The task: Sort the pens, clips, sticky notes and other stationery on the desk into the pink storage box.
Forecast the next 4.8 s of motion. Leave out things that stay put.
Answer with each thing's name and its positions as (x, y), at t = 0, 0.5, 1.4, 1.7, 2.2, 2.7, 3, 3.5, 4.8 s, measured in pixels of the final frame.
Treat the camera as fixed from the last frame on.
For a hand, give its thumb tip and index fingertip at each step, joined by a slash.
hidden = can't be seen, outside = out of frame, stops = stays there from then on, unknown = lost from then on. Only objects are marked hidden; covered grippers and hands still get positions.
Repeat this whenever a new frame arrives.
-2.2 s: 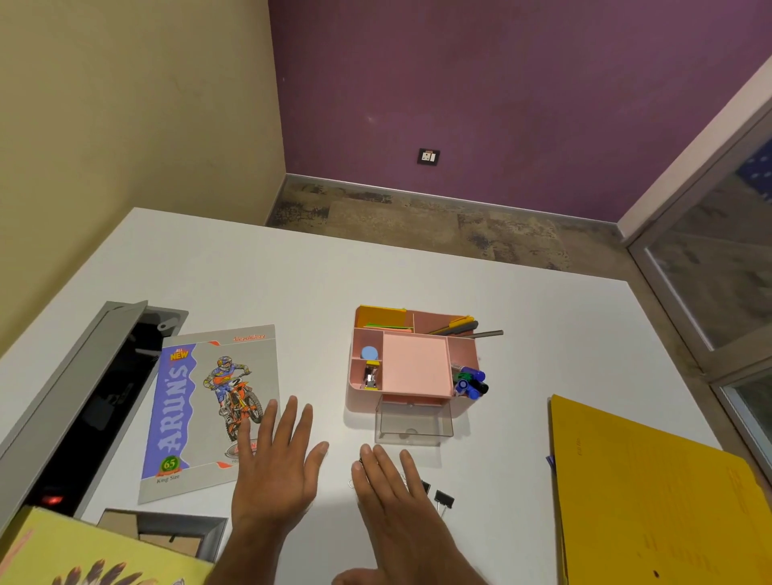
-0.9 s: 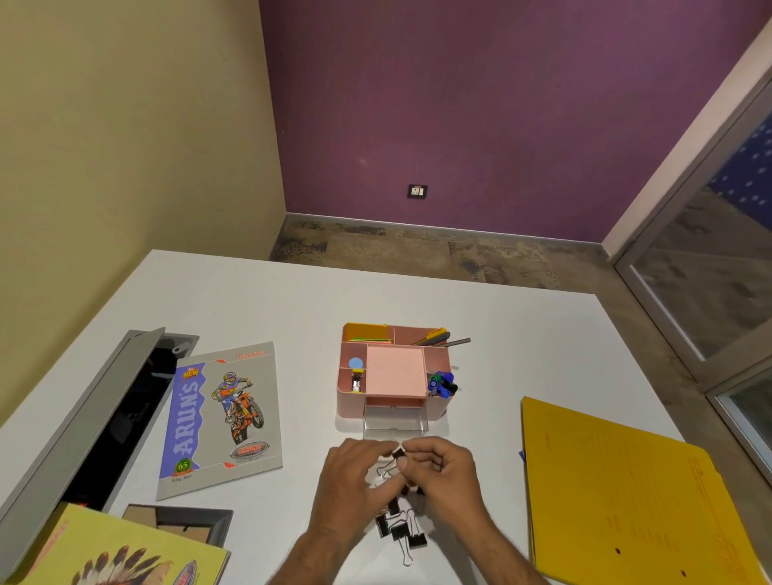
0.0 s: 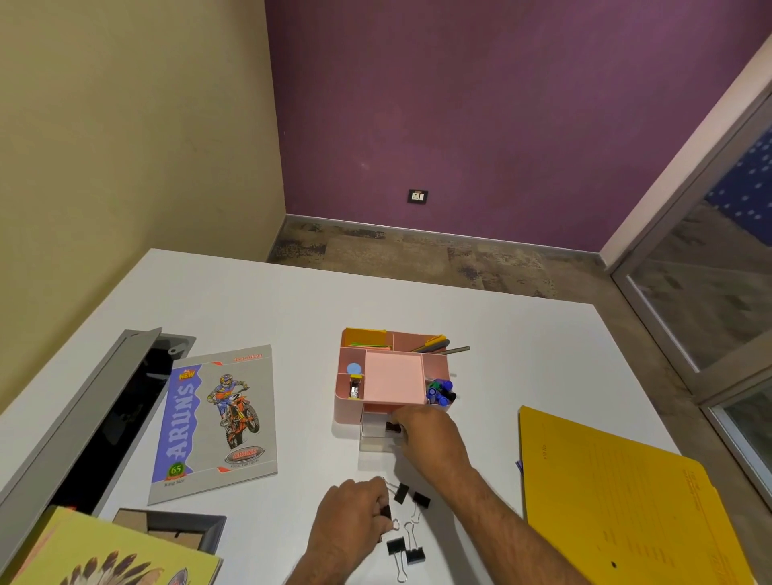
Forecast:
black binder clip: (386, 513) (405, 460) (409, 428) (405, 433) stops
black binder clip: (402, 493) (402, 493) (399, 498) (392, 483) (398, 451) (403, 423) (403, 422) hidden hidden
black binder clip: (374, 535) (374, 535) (374, 535) (374, 535) (374, 535) (371, 529) (370, 527) (369, 506) (392, 418)
left hand: (392, 517)/(383, 507) (404, 473)/(402, 460) (397, 497)/(400, 476) (399, 488)/(395, 470) (404, 464)/(400, 443) (394, 529)/(376, 493) (380, 539)/(374, 509) (371, 515)/(369, 505) (400, 561)/(414, 520)
right hand: (402, 429)/(391, 416) (400, 464)/(394, 448) (409, 426)/(401, 420) (406, 423)/(401, 418) (400, 462)/(401, 444) (405, 431)/(401, 420) (401, 420)/(395, 416) (403, 420)/(395, 414) (400, 431)/(393, 420)

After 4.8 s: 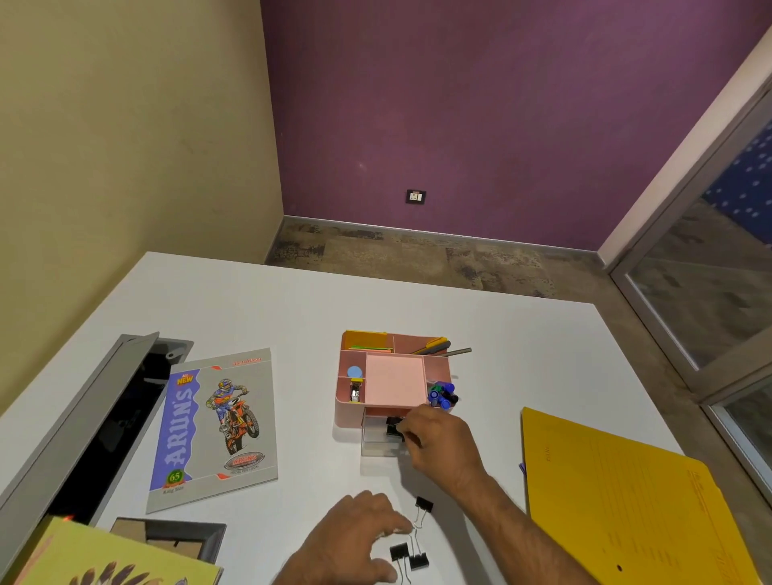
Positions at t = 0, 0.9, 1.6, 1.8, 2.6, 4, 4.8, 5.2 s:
black binder clip: (399, 551) (395, 494) (396, 443) (403, 423) hidden hidden hidden hidden
black binder clip: (419, 562) (419, 562) (419, 562) (419, 562) (419, 562) (408, 435) (388, 421) hidden
black binder clip: (425, 504) (425, 504) (425, 504) (425, 504) (425, 504) (425, 504) (403, 504) (394, 502)
left hand: (403, 568)/(417, 525) (411, 518)/(389, 497) (409, 482)/(385, 459) (418, 524)/(407, 492) (426, 526)/(392, 503) (418, 490)/(400, 472) (409, 558)/(401, 539) (405, 523)/(397, 502)
right hand: (402, 436)/(395, 423) (408, 444)/(398, 431) (412, 445)/(408, 441) (414, 442)/(409, 435) (412, 430)/(398, 420) (423, 440)/(418, 432) (399, 434)/(389, 430) (401, 432)/(389, 422)

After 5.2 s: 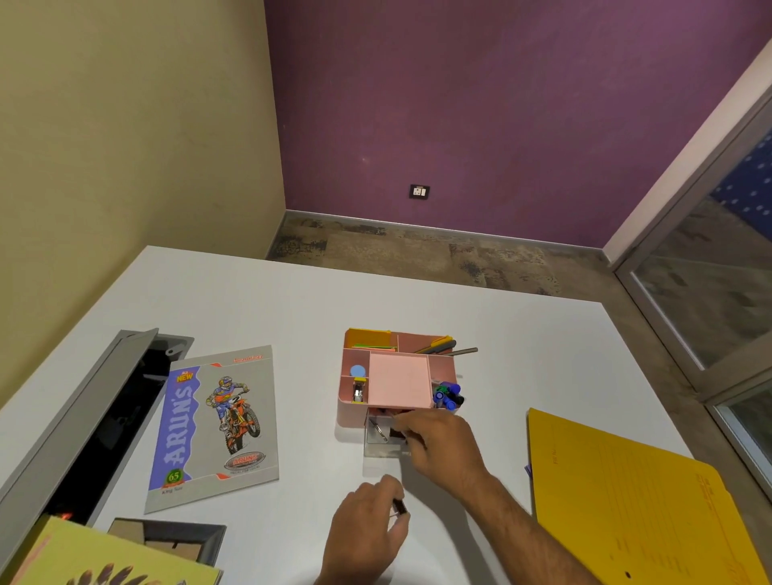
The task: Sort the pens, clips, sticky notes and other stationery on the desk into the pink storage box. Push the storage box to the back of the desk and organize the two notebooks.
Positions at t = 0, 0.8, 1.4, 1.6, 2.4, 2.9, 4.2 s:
clear plastic drawer: (390, 440) (390, 440) (390, 440) (390, 440) (373, 432) (374, 416) (394, 324)
black binder clip: (398, 507) (397, 446) (381, 424) (382, 421) hidden hidden hidden
left hand: (409, 526)/(400, 505) (397, 480)/(378, 455) (349, 499)/(329, 462) (350, 500)/(329, 460) (351, 500)/(330, 462) (351, 502)/(330, 462) (350, 381)/(347, 369)
right hand: (405, 434)/(393, 423) (403, 451)/(403, 438) (399, 431)/(385, 431) (402, 434)/(386, 432) (384, 437)/(379, 398) (395, 426)/(387, 406) (450, 401)/(445, 390)

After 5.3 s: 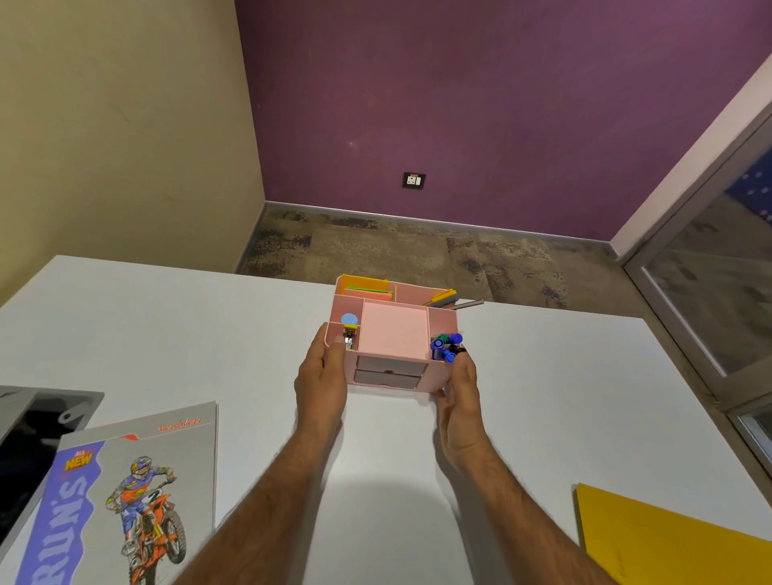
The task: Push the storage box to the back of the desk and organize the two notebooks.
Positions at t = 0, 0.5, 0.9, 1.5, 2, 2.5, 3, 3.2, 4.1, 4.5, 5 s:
left hand: (336, 330)/(337, 322) (348, 350)/(328, 337) (314, 434)/(277, 384) (149, 573)/(107, 502) outside/(75, 547) outside outside outside outside outside outside
right hand: (455, 358)/(447, 341) (445, 361)/(454, 350) (384, 436)/(420, 390) outside/(251, 485) outside/(183, 559) outside outside outside outside outside outside

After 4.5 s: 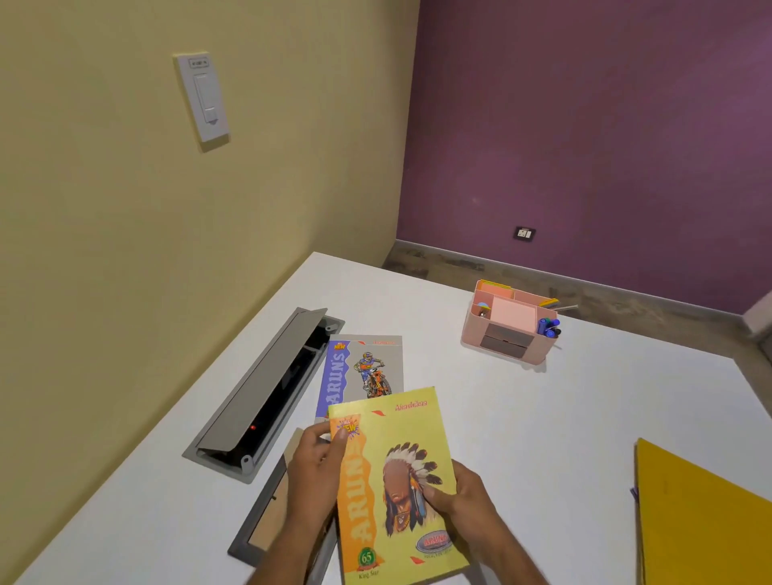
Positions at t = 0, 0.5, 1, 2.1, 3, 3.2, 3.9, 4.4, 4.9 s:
grey notebook with motorbike cover: (361, 379) (361, 379) (360, 386) (449, 403) (470, 415) (469, 418) (430, 327) (416, 311) (413, 311)
yellow notebook with headdress cover: (396, 485) (463, 447) (472, 436) (514, 427) (474, 394) (474, 394) (422, 390) (406, 358) (403, 352)
left hand: (343, 430)/(339, 428) (363, 400)/(336, 393) (358, 404)/(316, 392) (429, 416)/(414, 391) (436, 426)/(438, 390) (424, 433)/(429, 403) (388, 360)/(391, 339) (381, 323)/(381, 320) (380, 327)/(374, 328)
right hand: (423, 487)/(420, 470) (488, 448)/(486, 433) (497, 437)/(496, 423) (502, 425)/(497, 410) (489, 438)/(490, 413) (489, 446)/(487, 428) (454, 383)/(452, 369) (433, 343)/(434, 342) (431, 336)/(441, 343)

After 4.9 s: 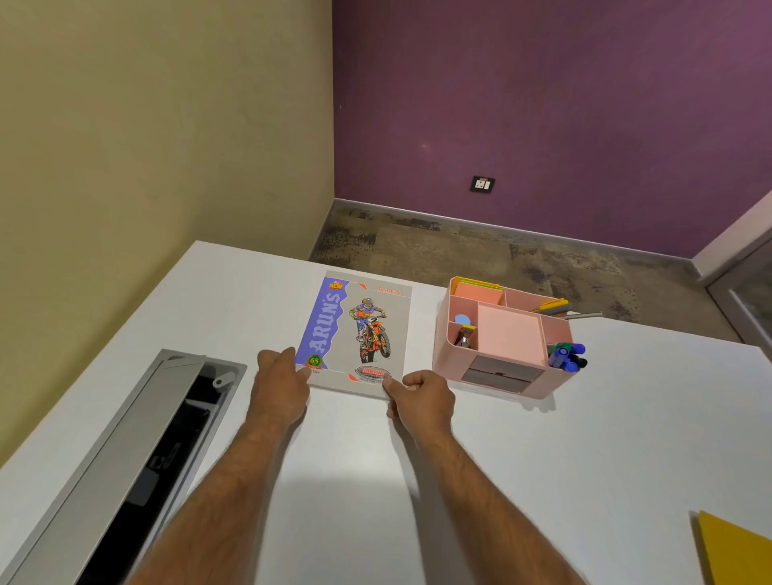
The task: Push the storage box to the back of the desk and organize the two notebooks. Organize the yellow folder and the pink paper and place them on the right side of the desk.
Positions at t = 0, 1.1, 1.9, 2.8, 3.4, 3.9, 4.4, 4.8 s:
yellow folder: (738, 555) (738, 555) (738, 555) (738, 555) outside (690, 551) (609, 473) (577, 519)
left hand: (306, 367)/(297, 367) (422, 524)/(368, 448) outside outside outside outside outside outside
right hand: (387, 379)/(403, 387) (476, 539)/(525, 455) outside outside outside outside outside outside

